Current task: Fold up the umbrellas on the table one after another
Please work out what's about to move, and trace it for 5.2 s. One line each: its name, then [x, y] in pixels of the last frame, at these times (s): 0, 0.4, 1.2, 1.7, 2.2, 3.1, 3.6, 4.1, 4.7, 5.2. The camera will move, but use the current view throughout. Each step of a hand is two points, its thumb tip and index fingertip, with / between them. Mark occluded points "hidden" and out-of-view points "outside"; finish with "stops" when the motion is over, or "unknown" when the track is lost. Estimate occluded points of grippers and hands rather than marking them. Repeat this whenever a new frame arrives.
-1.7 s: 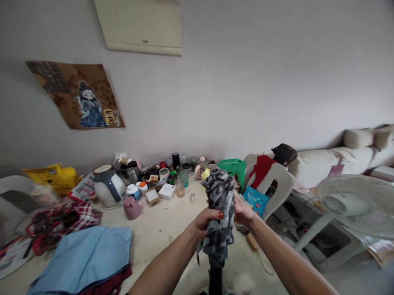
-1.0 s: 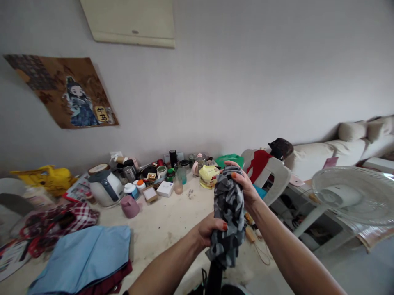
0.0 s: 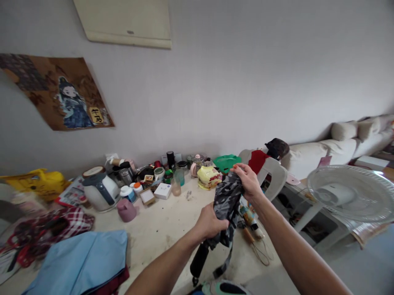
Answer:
grey camouflage folding umbrella: [222, 215] [224, 214] [216, 213] [202, 205] [205, 199] [213, 209] [216, 201] [219, 205] [207, 204] [220, 200]
left hand: [225, 222]/[223, 214] [232, 225]/[222, 208] [216, 227]/[223, 225] [204, 213]/[206, 212] unknown
right hand: [234, 167]/[235, 165] [224, 181]/[237, 169] [239, 209]/[222, 184] [230, 207]/[232, 218] [225, 216]/[232, 230] [219, 221]/[220, 238] [218, 214]/[220, 226] [219, 209]/[221, 223] [228, 220]/[231, 232] [219, 211]/[220, 221]

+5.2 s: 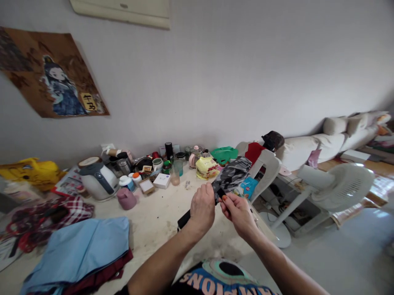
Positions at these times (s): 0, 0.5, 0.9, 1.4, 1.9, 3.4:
grey camouflage folding umbrella: [223, 185] [223, 185] [226, 182] [213, 209] [227, 210] [227, 210]
light blue folding umbrella: [82, 249] [82, 249] [82, 249] [82, 249] [82, 249] [126, 262]
left hand: [207, 196]/[210, 189] [207, 197]/[210, 188] [214, 206]/[213, 196] [220, 213]/[217, 212] [225, 219]/[222, 215] [96, 237]/[91, 236]
right hand: [221, 195]/[221, 205] [221, 195]/[221, 205] [215, 191]/[216, 193] [243, 214]/[243, 213] [245, 232]/[244, 231] [205, 226]/[205, 226]

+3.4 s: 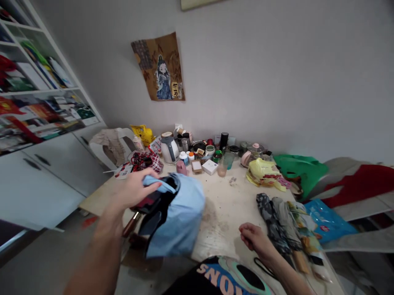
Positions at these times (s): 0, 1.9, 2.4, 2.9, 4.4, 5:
light blue folding umbrella: [172, 213] [235, 198] [226, 208] [217, 218] [209, 233] [217, 233]
left hand: [161, 186]/[159, 184] [229, 186]/[224, 186] unknown

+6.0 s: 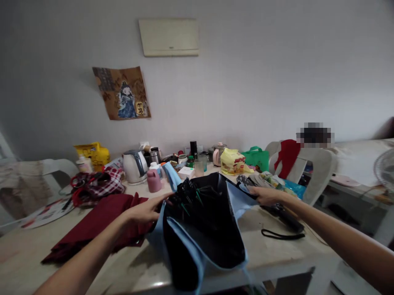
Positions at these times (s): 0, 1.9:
left hand: [167, 217]/[178, 197] [219, 200]/[212, 183]
right hand: [253, 202]/[255, 206] [201, 208]/[199, 179]

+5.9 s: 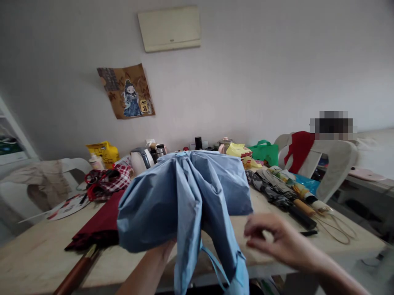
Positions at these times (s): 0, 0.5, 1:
right hand: [247, 235]/[248, 235] [262, 190]/[265, 199] [239, 193]/[238, 191]

